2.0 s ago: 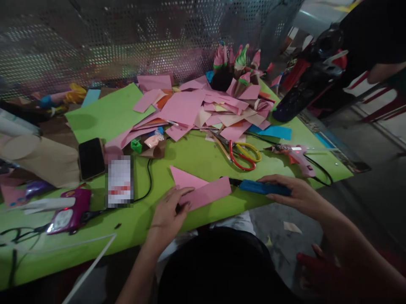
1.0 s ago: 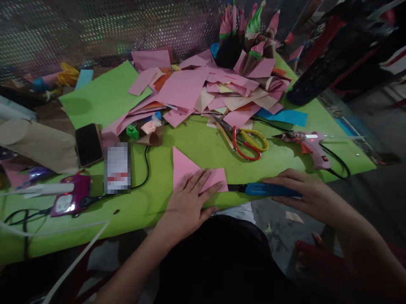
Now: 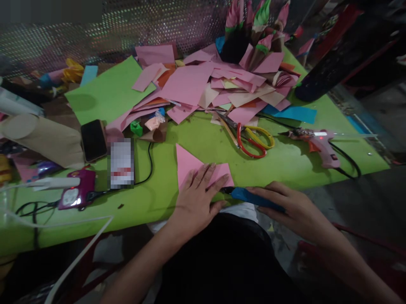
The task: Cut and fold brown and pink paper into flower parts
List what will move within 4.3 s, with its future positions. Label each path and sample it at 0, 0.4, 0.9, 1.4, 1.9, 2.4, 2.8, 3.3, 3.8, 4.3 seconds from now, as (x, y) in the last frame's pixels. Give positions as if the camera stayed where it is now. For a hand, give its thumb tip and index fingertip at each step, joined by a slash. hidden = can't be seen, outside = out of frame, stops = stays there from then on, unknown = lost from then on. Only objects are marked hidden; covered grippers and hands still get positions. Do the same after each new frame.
blue utility knife: (252, 198) (253, 195) (250, 197) (235, 201) (234, 203) (214, 211) (220, 129) (189, 95) stops
pink paper sheet: (190, 170) (190, 169) (190, 169) (190, 170) (190, 173) (191, 172) (196, 178) (192, 166) (187, 154) (195, 134)
pink paper strip: (221, 176) (219, 173) (218, 172) (219, 173) (215, 175) (215, 175) (219, 178) (208, 141) (240, 64) hidden
left hand: (223, 201)/(227, 175) (217, 190)/(221, 168) (207, 198)/(213, 174) (211, 200)/(212, 173) (188, 187)/(201, 174) (188, 189)/(202, 175) (192, 180)/(198, 161) (183, 162)/(182, 165) (179, 154)/(175, 158) (194, 149)/(185, 130)
right hand: (261, 206)/(248, 191) (261, 202)/(248, 187) (257, 206)/(244, 190) (245, 209)/(231, 193) (241, 212)/(227, 195) (231, 221)/(215, 206) (225, 141)/(218, 124) (192, 125)/(189, 121) (224, 66)/(228, 61) (197, 132)/(208, 137)

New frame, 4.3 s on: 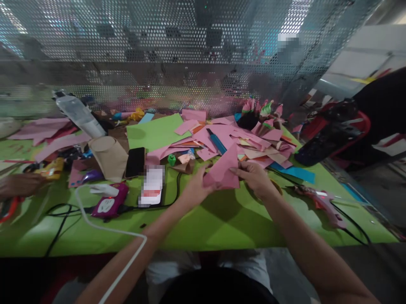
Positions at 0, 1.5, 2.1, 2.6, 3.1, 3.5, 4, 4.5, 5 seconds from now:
pink paper sheet: (224, 171) (216, 207) (219, 203) stops
left hand: (222, 183)/(214, 166) (199, 215)/(204, 192) (209, 223)/(209, 220) (203, 203)/(199, 194) (205, 209)/(204, 205) (203, 206)/(202, 202) (202, 205)/(201, 199) (200, 205)/(201, 199) (209, 213)/(215, 208)
right hand: (228, 170)/(233, 175) (241, 217)/(219, 210) (237, 210)/(232, 211) (234, 198)/(230, 193) (232, 202)/(229, 198) stops

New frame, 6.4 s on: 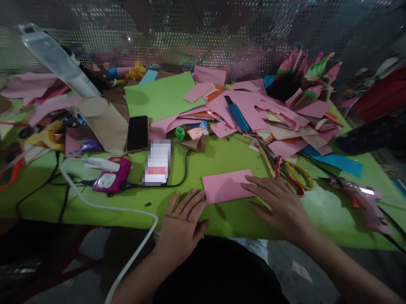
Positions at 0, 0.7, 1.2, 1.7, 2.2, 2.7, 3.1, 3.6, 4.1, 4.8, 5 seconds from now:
pink paper sheet: (228, 187) (233, 198) (229, 196) (226, 193) (233, 192) (233, 194) (229, 188) (229, 182) stops
left hand: (204, 218)/(210, 201) (203, 204)/(203, 181) (211, 198)/(218, 170) (208, 198)/(234, 172) (211, 195)/(245, 189) (209, 209)/(221, 204) (215, 204)/(221, 203) (205, 183)/(204, 180) (204, 184)/(205, 175) (202, 185)/(208, 180) (199, 186)/(210, 178)
right hand: (250, 200)/(240, 185) (231, 185)/(234, 188) (239, 178)/(228, 177) (245, 182)/(230, 181) (245, 186)/(240, 194) (262, 195)/(246, 194) (261, 205)/(251, 203) (250, 180)/(255, 185) (246, 178)/(249, 181) (244, 177)/(248, 181) (244, 178)/(248, 178)

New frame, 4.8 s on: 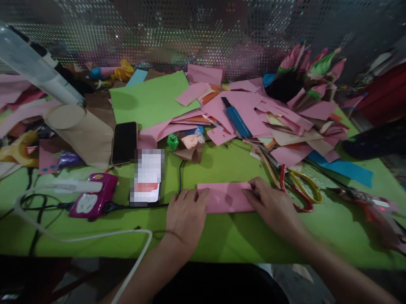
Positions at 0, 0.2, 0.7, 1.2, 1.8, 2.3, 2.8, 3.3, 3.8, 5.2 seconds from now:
pink paper sheet: (226, 198) (227, 197) (225, 195) (224, 194) (226, 198) (226, 199) (229, 200) (246, 144) (238, 149) (248, 168)
left hand: (199, 200)/(206, 193) (196, 201)/(208, 191) (218, 219)/(227, 199) (231, 237)/(231, 208) (210, 241)/(215, 212) (200, 246)/(203, 217) (215, 229)/(216, 197) (211, 158)/(214, 143) (225, 153)/(224, 150) (223, 165)/(225, 151)
right hand: (246, 190)/(250, 193) (245, 190)/(250, 189) (246, 188)/(247, 176) (250, 212)/(240, 196) (255, 234)/(240, 215) (257, 227)/(245, 211) (244, 199)/(236, 180) (284, 173)/(286, 177) (267, 154)/(275, 134) (270, 162)/(266, 149)

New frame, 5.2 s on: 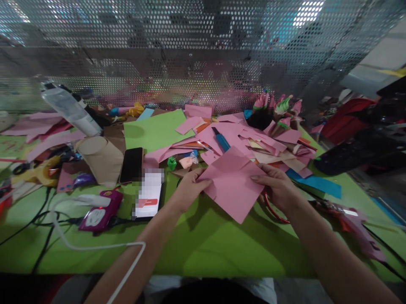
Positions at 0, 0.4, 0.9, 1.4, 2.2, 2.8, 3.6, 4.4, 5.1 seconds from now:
pink paper sheet: (233, 183) (241, 192) (235, 196) (232, 192) (241, 204) (253, 183) (233, 179) (242, 185) (241, 192)
left hand: (214, 181)/(215, 170) (204, 182)/(215, 177) (225, 190)/(225, 196) (227, 186)/(226, 191) (236, 194)/(225, 204) (221, 183)/(215, 196) (218, 180)/(218, 188) (219, 182)/(223, 186) (221, 182)/(226, 184)
right hand: (250, 178)/(247, 168) (262, 179)/(260, 179) (253, 178)/(249, 164) (236, 182)/(237, 177) (247, 175)/(248, 177) (258, 167)/(258, 166) (251, 171)/(253, 170) (239, 184)/(235, 184) (233, 189)/(233, 184)

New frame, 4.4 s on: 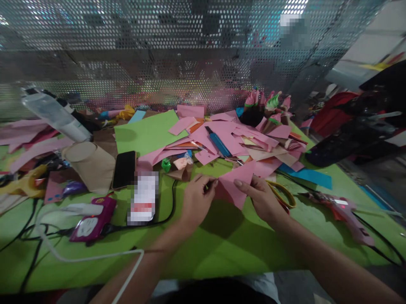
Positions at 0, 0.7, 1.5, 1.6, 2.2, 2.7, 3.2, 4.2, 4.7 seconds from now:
left hand: (214, 182)/(219, 185) (216, 182)/(221, 183) (223, 188)/(230, 176) (224, 189)/(229, 175) (223, 191)/(228, 174) (224, 196)/(228, 174) (209, 193)/(211, 162) (213, 183)/(216, 184) (214, 186)/(215, 175)
right hand: (233, 182)/(230, 182) (227, 188)/(228, 183) (224, 186)/(229, 189) (224, 186)/(229, 190) (221, 187)/(226, 200) (227, 182)/(229, 178) (237, 177)/(240, 157) (238, 178)/(239, 180) (239, 176)/(240, 178)

